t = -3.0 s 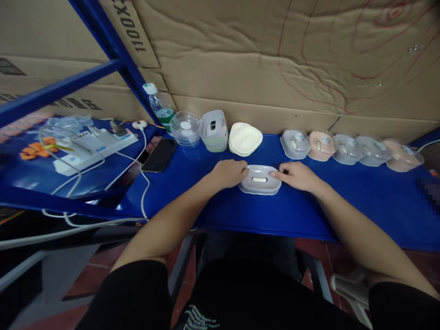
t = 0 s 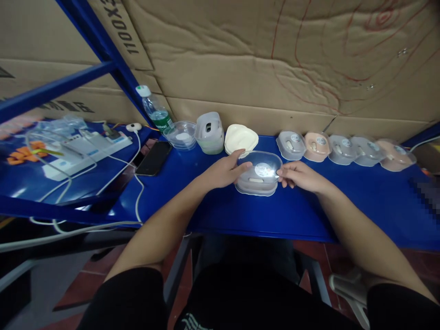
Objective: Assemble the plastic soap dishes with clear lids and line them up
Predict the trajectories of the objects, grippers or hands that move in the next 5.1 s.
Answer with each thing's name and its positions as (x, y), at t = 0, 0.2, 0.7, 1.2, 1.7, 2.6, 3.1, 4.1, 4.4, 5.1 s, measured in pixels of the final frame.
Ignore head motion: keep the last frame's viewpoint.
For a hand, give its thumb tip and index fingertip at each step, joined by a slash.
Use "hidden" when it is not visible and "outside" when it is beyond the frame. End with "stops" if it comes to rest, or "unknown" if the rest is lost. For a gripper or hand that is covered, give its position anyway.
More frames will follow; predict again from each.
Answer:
gray slotted soap tray: (256, 183) (256, 183) (256, 181) (258, 179) (264, 169) (267, 144) stops
clear lid with sticker: (260, 169) (258, 173) (256, 177) (258, 177) (264, 166) (267, 141) stops
cream soap dish base: (241, 138) (241, 138) (241, 138) (241, 138) (242, 140) (262, 167) (256, 185) (256, 185) (256, 185) hidden
gray slotted soap tray: (209, 127) (209, 127) (209, 127) (209, 127) (209, 127) (209, 127) (209, 127) (221, 120) (256, 145) (256, 182)
left hand: (252, 163)/(246, 152) (253, 168)/(248, 162) (252, 172)/(243, 176) (250, 164)/(246, 170) (235, 156)/(237, 147) (250, 184)/(244, 176) (241, 162)/(238, 154) (221, 137)/(217, 136) (235, 139)/(229, 148) (244, 174)/(242, 171)
right hand: (273, 173)/(280, 182) (271, 176)/(280, 186) (270, 180)/(280, 191) (272, 184)/(283, 184) (275, 181)/(267, 166) (281, 160)/(277, 155) (272, 172)/(269, 168) (273, 172)/(269, 167) (275, 167)/(274, 151) (265, 178)/(283, 189)

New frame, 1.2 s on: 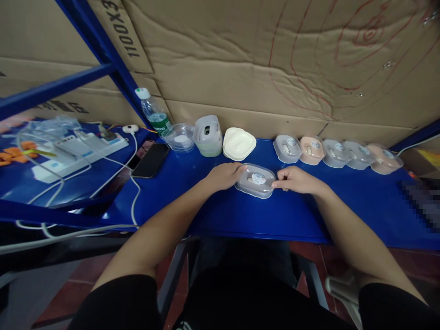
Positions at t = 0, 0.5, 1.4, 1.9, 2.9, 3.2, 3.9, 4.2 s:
gray slotted soap tray: (256, 182) (262, 171) (265, 147) stops
clear lid with sticker: (256, 179) (262, 168) (265, 144) stops
cream soap dish base: (239, 143) (240, 143) (259, 169) (254, 187) (254, 187) (254, 187) hidden hidden
gray slotted soap tray: (208, 130) (208, 130) (208, 130) (208, 130) (220, 123) (254, 148) (254, 185) (255, 183)
left hand: (248, 166)/(244, 173) (233, 159)/(235, 150) (248, 186)/(242, 178) (239, 164)/(236, 156) (219, 140)/(216, 139) (233, 142)/(228, 150) (242, 176)/(240, 173) (238, 165)/(234, 160)
right hand: (269, 186)/(280, 186) (272, 183)/(265, 168) (278, 162)/(274, 158) (270, 174)/(266, 170) (270, 175)/(266, 170) (273, 169)/(271, 154) (263, 180)/(280, 191) (264, 180)/(281, 189)

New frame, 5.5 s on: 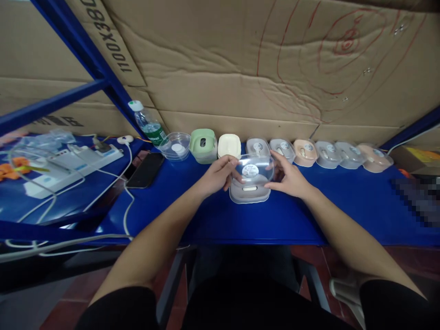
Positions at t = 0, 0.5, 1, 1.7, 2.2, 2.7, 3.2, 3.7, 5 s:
gray slotted soap tray: (250, 190) (250, 189) (249, 188) (264, 185) (270, 183) (334, 180) (350, 176) (362, 183) (362, 183)
clear lid with sticker: (252, 170) (249, 183) (249, 184) (264, 181) (270, 180) (334, 176) (350, 173) (363, 179) (363, 179)
green slotted soap tray: (203, 142) (203, 142) (203, 142) (203, 142) (203, 142) (203, 142) (203, 142) (201, 142) (200, 123)
left hand: (236, 157)/(235, 165) (240, 172)/(236, 182) (239, 177)/(237, 179) (241, 178)/(237, 174) (237, 174)/(236, 165) (237, 177)/(237, 167) (237, 177)/(236, 167) (206, 155)/(204, 152) (201, 143)/(193, 141)
right hand: (263, 185)/(265, 153) (264, 199)/(260, 172) (263, 201)/(258, 172) (278, 198)/(269, 169) (265, 193)/(259, 179) (321, 174)/(323, 166) (340, 159)/(345, 154) (263, 183)/(260, 178) (268, 178)/(266, 172)

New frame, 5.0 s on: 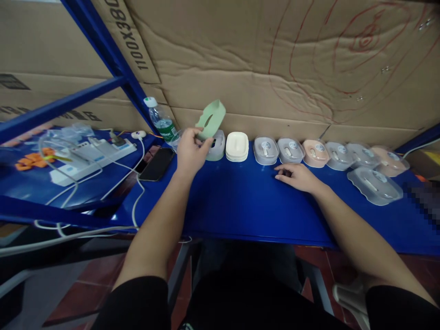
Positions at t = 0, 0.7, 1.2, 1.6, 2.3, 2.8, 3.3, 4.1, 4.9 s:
cream soap dish base: (237, 145) (238, 148) (253, 169) (252, 189) (252, 189) (252, 189) (252, 189) hidden hidden
green slotted soap tray: (211, 119) (211, 138) (211, 138) (211, 138) (211, 133) (258, 164) (254, 182) (252, 182) (257, 183)
left hand: (211, 139)/(203, 137) (235, 163)/(240, 158) (244, 178)/(243, 176) (239, 166)/(236, 161) (211, 145)/(204, 142) (240, 154)/(240, 160) (242, 172)/(235, 180) (243, 172)/(244, 173) (246, 170)/(247, 175)
right hand: (275, 177)/(273, 171) (275, 178)/(273, 171) (276, 177)/(273, 171) (276, 178)/(273, 171) (276, 179)/(272, 171) (273, 177)/(270, 166) (277, 182)/(271, 181) (271, 181)/(267, 177) (270, 174)/(272, 181)

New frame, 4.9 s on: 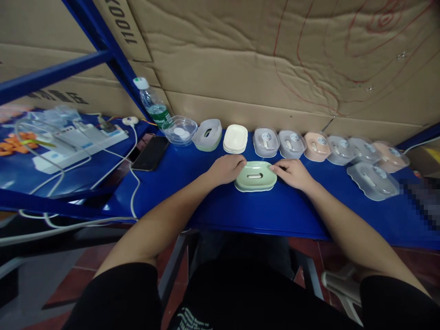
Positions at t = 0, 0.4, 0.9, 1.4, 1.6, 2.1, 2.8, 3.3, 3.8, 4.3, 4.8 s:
green slotted soap tray: (256, 176) (256, 179) (258, 179) (258, 179) (258, 179) (258, 179) (258, 179) (258, 179) (258, 178) (259, 178) (313, 174)
clear lid with sticker: (181, 130) (181, 130) (181, 130) (181, 130) (182, 129) (184, 129) (264, 154) (261, 170) (258, 173) (259, 172) (315, 168)
left hand: (245, 162)/(246, 168) (246, 166)/(246, 168) (213, 142)/(208, 136) (209, 136)/(206, 135) (190, 138)/(189, 132) (182, 131)/(180, 127) (248, 147)/(251, 142) (251, 157)/(251, 163) (252, 164)/(245, 171) (252, 159)/(250, 166) (251, 175)/(247, 163)
right hand: (269, 166)/(271, 174) (268, 169)/(272, 176) (271, 172)/(270, 171) (272, 172)/(270, 169) (271, 172)/(269, 170) (271, 172)/(269, 170) (273, 174)/(281, 142) (270, 191)/(266, 155) (271, 195)/(264, 161) (262, 193)/(251, 170) (305, 177)/(309, 163)

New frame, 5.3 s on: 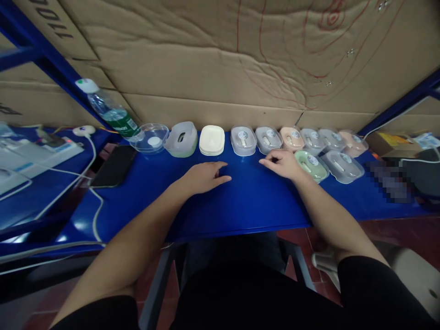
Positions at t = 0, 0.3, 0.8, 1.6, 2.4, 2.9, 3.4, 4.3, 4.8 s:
gray slotted soap tray: (181, 138) (181, 138) (180, 134) (223, 140) (245, 165) (243, 166) (271, 161) (235, 175) (231, 188)
cream soap dish base: (212, 139) (212, 139) (212, 139) (212, 139) (212, 139) (205, 139) (226, 182) (232, 197) hidden
left hand: (230, 177)/(227, 165) (228, 176)/(224, 164) (203, 151)/(199, 142) (208, 142)/(204, 145) (220, 160)/(219, 151) (206, 156)/(206, 152) (225, 183)/(214, 180) (230, 200)/(234, 160) (222, 206)/(228, 178)
right hand: (260, 160)/(269, 165) (279, 142)/(286, 152) (275, 146)/(279, 154) (261, 159)/(261, 152) (259, 166)/(267, 159) (257, 166)/(264, 159) (285, 152)/(285, 152) (251, 167)/(261, 178) (242, 186)/(260, 187)

